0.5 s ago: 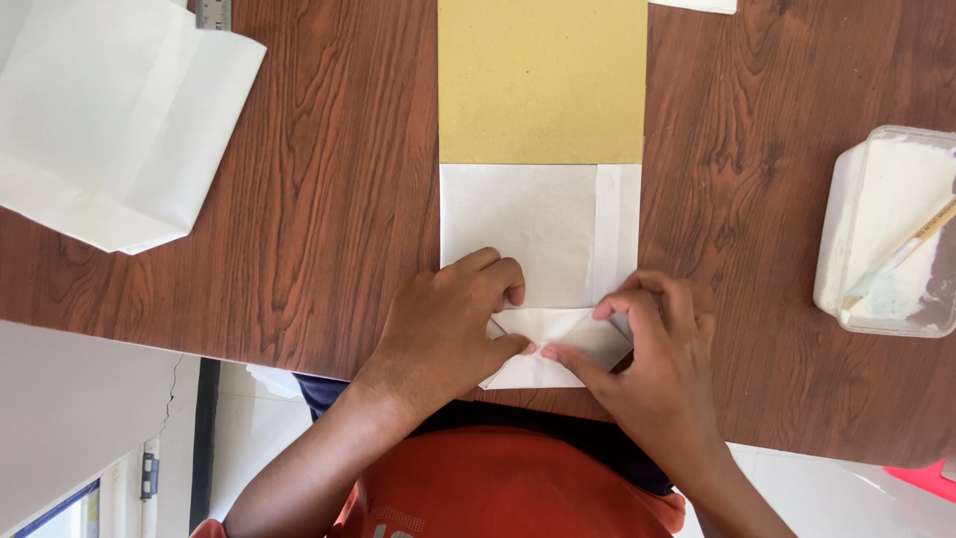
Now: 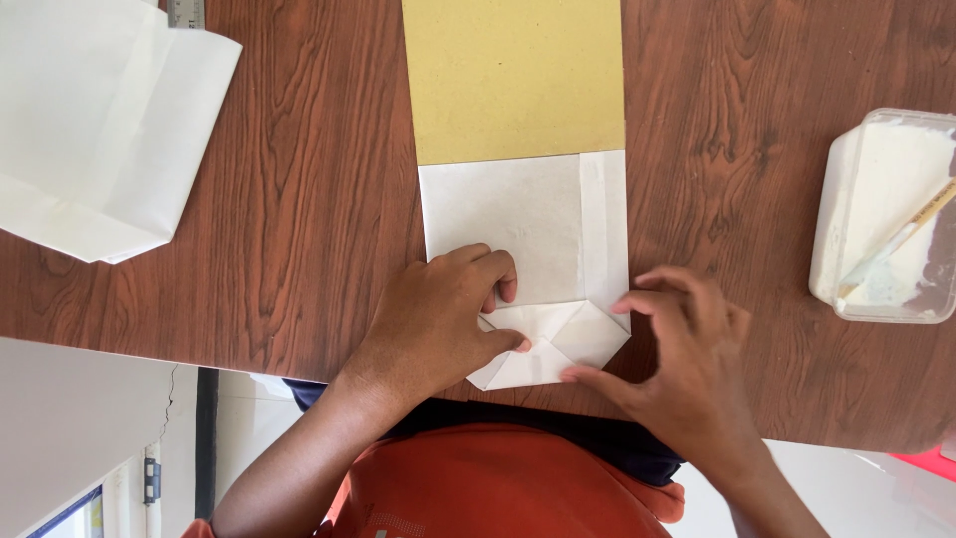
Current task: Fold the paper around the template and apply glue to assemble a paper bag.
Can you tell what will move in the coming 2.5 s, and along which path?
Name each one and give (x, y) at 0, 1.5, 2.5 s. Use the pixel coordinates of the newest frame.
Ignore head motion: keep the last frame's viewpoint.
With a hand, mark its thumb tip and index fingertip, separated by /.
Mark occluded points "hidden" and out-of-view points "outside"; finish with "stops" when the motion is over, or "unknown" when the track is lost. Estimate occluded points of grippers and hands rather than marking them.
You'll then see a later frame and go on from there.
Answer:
white paper bag: (526, 266) (566, 282) (588, 349)
yellow cardboard template: (517, 75) (574, 83) (534, 143)
left hand: (523, 348)/(501, 307) (540, 425)/(537, 383) (405, 435)/(433, 398)
right hand: (563, 382)/(622, 312) (582, 401)/(592, 393) (598, 448)/(611, 494)

